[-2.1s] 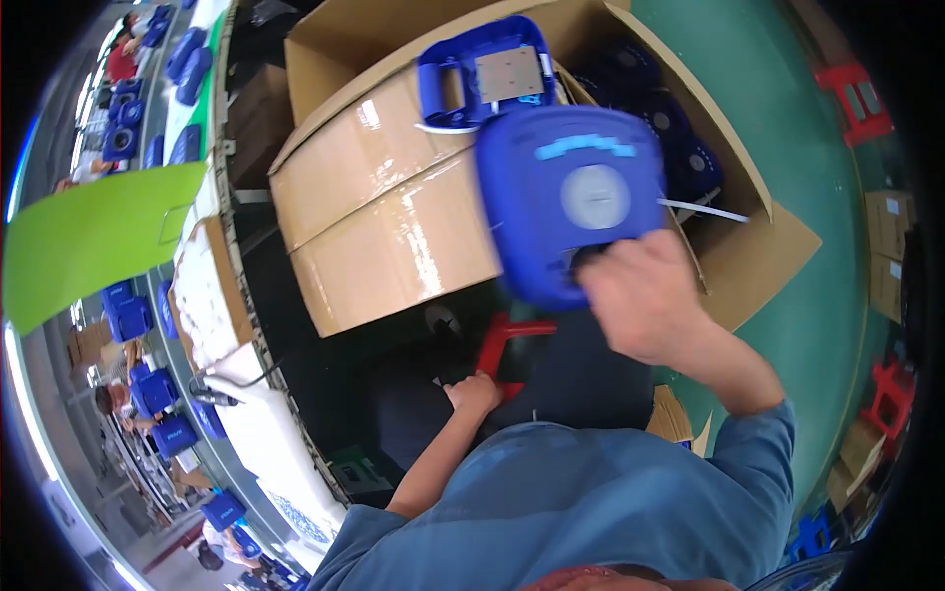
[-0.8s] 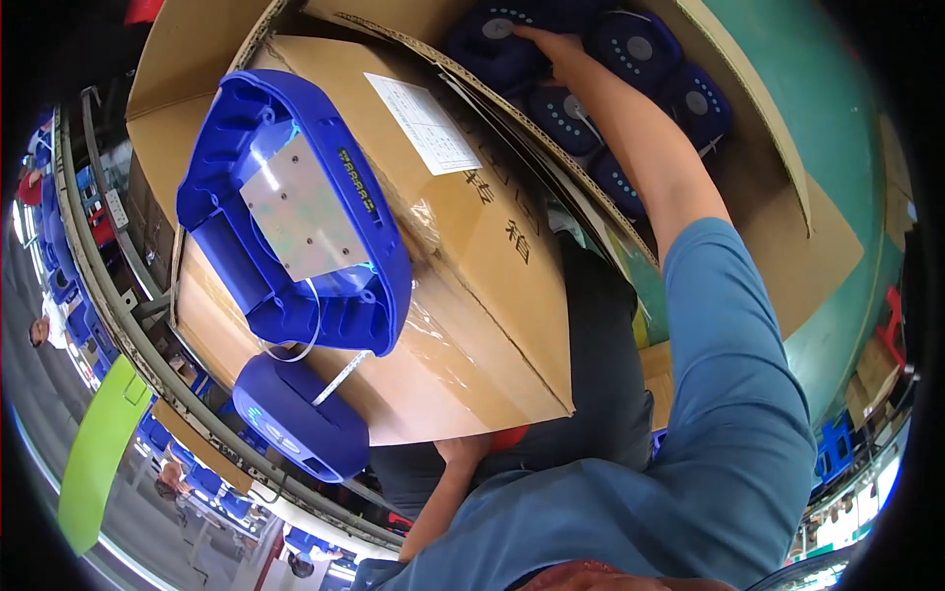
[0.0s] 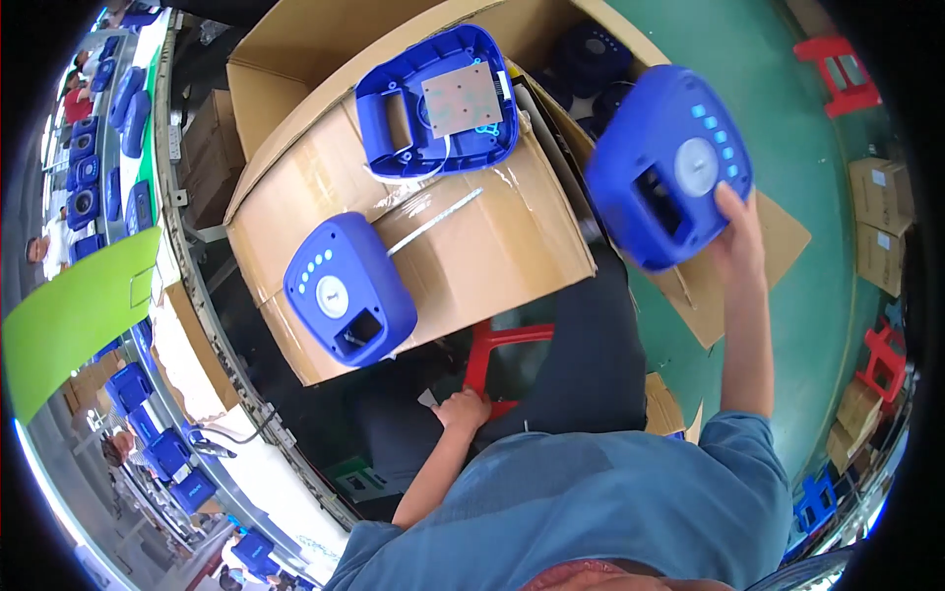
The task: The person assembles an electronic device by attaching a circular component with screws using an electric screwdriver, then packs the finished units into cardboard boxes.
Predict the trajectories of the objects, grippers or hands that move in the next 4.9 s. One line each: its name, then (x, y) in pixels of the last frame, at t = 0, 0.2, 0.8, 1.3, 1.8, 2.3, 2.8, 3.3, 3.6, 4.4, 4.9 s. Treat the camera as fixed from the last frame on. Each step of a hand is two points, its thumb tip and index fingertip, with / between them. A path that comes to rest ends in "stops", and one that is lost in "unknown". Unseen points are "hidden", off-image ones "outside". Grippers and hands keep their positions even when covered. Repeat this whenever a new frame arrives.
blue plastic speaker unit: (672, 167) (538, 256) (481, 262) stops
blue plastic speaker unit: (594, 55) (594, 55) (594, 55) (581, 67) (600, 83) (698, 390) (484, 430) (482, 431) (494, 422) (492, 417) (484, 418)
yellow printed cardboard divider sheet: hidden hidden hidden hidden hidden hidden (577, 197) (552, 179) (549, 148) (845, 277) (669, 147)
left hand: (486, 397)/(465, 395) (481, 385)/(464, 382) (477, 397)/(462, 398) (480, 407)/(470, 397) (482, 397)/(473, 383) (553, 484)/(518, 383) (456, 465)/(434, 410) (455, 454)/(429, 414) (469, 436)/(444, 396) (469, 424)/(446, 389) (467, 426)/(437, 393)
right hand: (717, 184)/(709, 159) (567, 265)/(605, 202) (637, 106)/(639, 112) (585, 55)/(594, 70) (604, 77)/(606, 84) (697, 417)/(689, 327) (606, 274)/(612, 260) (599, 260)/(599, 255) (595, 237)/(602, 217) unknown

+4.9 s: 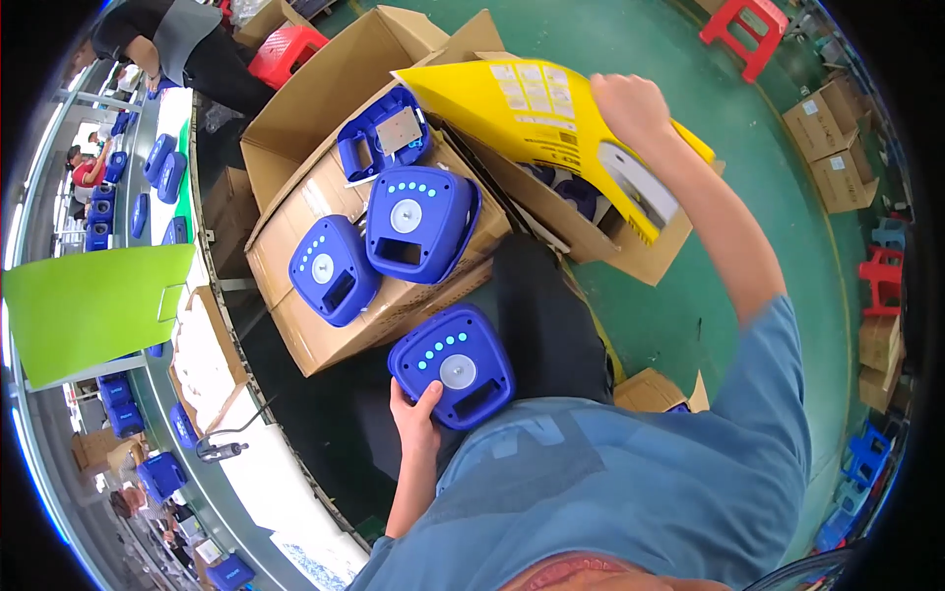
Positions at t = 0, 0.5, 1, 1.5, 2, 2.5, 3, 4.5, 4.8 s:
blue plastic speaker unit: (332, 269) (332, 269) (332, 269) (332, 269) (332, 269) (332, 269) (332, 269) (336, 279) (342, 290)
blue plastic speaker unit: (422, 223) (422, 223) (422, 223) (422, 223) (422, 223) (422, 223) (422, 223) (440, 218) (484, 213)
blue plastic speaker unit: (452, 368) (459, 350) (467, 332) (542, 249) (630, 152) (549, 136) (526, 103) hidden (506, 95)
yellow printed cardboard divider sheet: (554, 130) (516, 98) (537, 143) stops
left hand: (440, 382)/(413, 363) (447, 373)/(417, 353) (455, 366)/(415, 349) (539, 325)/(469, 275) (625, 200)/(554, 160) (482, 378)/(459, 358) (468, 408)/(455, 398) (351, 285)/(339, 281) (346, 312)/(337, 307)
right hand: (607, 96)/(605, 94) (578, 143)/(581, 141) (547, 203)/(546, 205) (539, 184)/(542, 186) (685, 184)/(656, 172) (563, 134)/(559, 139) (538, 105)/(529, 105) (458, 201)/(475, 167) (528, 201)/(528, 177)

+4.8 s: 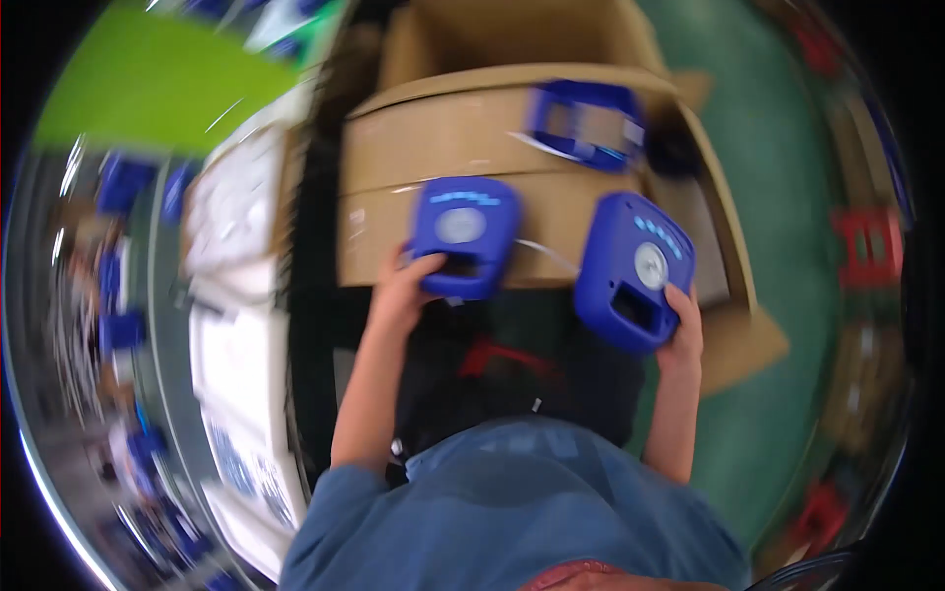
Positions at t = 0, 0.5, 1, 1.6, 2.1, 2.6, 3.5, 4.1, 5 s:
blue plastic speaker unit: (464, 236) (451, 240) (419, 256) (461, 265) (712, 290) (698, 291) (713, 273) stops
blue plastic speaker unit: (635, 270) (697, 263) (691, 219) (701, 213) stops
open blue housing shell with metal plate: (588, 126) (588, 126) (588, 126) (588, 126) (588, 126) (588, 126) (588, 126) (712, 190) (629, 178)
left hand: (443, 254)/(425, 236) (411, 268)/(406, 244) (380, 287)/(377, 265) (424, 292)/(415, 260) (695, 301)/(675, 254) (546, 389)/(542, 349) (483, 386)/(475, 374) (480, 379)/(477, 370) (465, 393)/(459, 387)
right hand: (672, 289)/(675, 263) (712, 270)/(700, 274) (694, 225)/(702, 233) (689, 244)/(683, 246) (721, 309)/(705, 297) (705, 288)/(700, 291) (674, 211)/(671, 212) (731, 228)/(726, 230) (639, 199)/(645, 205)

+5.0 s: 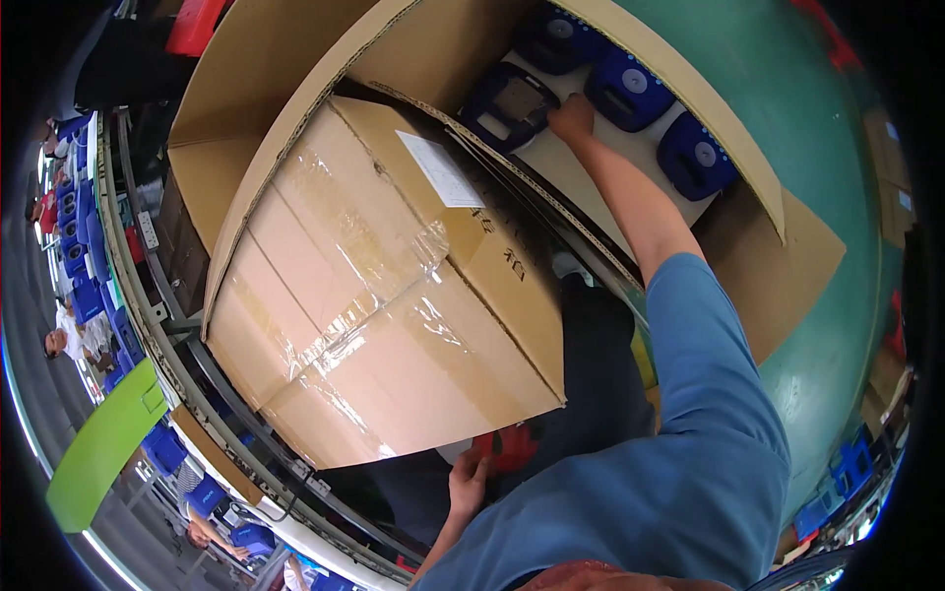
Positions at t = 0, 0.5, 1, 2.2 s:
left hand: (485, 458)/(480, 448) (490, 451)/(486, 440) (485, 452)/(482, 438) (455, 446)/(450, 439)
right hand: (548, 104)/(562, 103) (614, 196)/(620, 187) (481, 369)/(458, 329) (413, 301)/(424, 249)

